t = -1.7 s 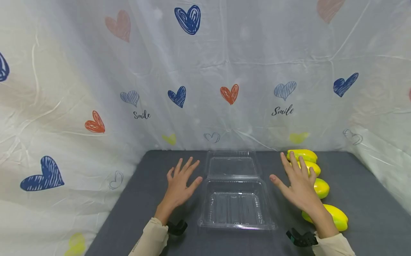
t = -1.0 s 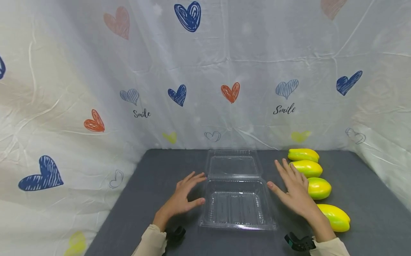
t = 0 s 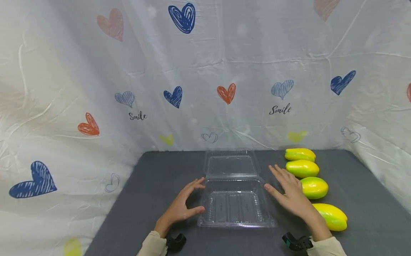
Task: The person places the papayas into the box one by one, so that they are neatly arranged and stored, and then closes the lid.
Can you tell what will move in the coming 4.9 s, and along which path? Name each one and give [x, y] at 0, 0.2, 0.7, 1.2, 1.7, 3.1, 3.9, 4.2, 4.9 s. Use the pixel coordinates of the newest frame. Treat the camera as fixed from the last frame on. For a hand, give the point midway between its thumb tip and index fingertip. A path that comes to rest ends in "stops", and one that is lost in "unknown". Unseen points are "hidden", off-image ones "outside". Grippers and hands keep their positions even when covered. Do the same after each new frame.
yellow-green papaya: [328, 217] [328, 217] [328, 217] [328, 217] [328, 217] [322, 216] [321, 215] [319, 213] [310, 206]
right hand: [266, 176] [269, 176] [283, 173] [297, 175] [306, 179] [319, 206] [316, 205] [314, 203] [304, 198]

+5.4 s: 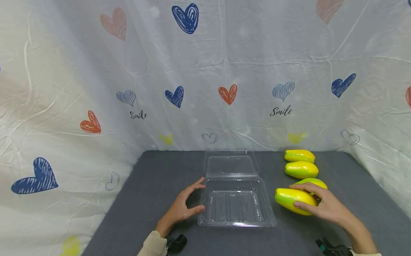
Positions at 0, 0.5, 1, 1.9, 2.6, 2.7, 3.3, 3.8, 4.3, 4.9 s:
yellow-green papaya: [296, 201] [288, 196] [283, 192] [273, 187] [264, 186] [263, 185] [254, 184] [247, 183] [239, 184] [229, 186]
right hand: [291, 195] [283, 190] [278, 187] [270, 184] [262, 182] [261, 181] [252, 180] [245, 180] [237, 183] [226, 184]

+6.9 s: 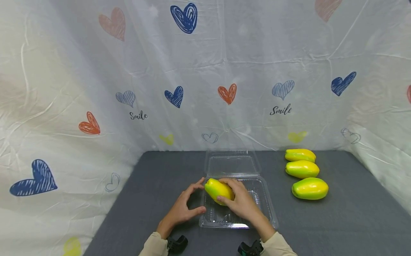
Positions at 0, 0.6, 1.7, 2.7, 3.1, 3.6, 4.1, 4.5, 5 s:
right hand: [216, 190] [217, 190] [219, 188] [225, 185] [232, 183] [250, 179] [270, 177] [278, 176] [293, 174]

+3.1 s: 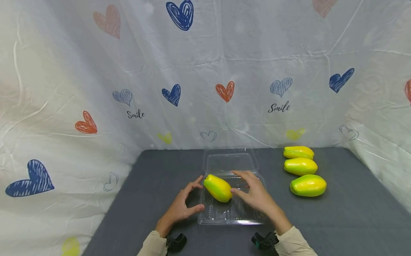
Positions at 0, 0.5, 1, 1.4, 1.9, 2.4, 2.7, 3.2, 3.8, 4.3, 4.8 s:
right hand: [230, 182] [248, 177] [268, 174] [276, 174] [291, 172] [301, 170] [304, 171] [305, 175] [305, 180] stops

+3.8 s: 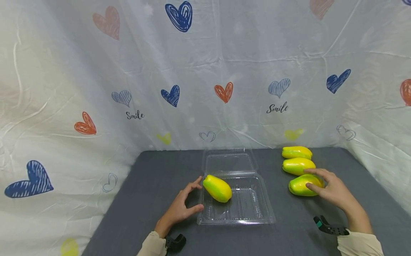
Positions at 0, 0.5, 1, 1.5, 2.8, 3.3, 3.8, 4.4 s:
yellow-green papaya: [306, 185] [307, 186] [306, 186] [306, 186] [306, 186] [305, 185] [301, 182] [293, 181]
right hand: [303, 179] [305, 181] [304, 182] [303, 181] [301, 181] [300, 181] [297, 177] [289, 176]

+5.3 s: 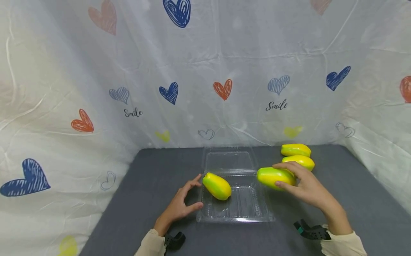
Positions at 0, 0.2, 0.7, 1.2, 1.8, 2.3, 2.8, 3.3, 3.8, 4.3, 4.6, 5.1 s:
yellow-green papaya: [277, 178] [276, 179] [273, 177] [268, 176] [261, 178] [256, 181] [251, 182] [245, 185] [242, 187] [237, 191] [235, 193] [230, 197]
right hand: [272, 176] [271, 176] [270, 175] [266, 174] [258, 175] [254, 179] [248, 181] [241, 185] [238, 187] [233, 191] [231, 192] [227, 195]

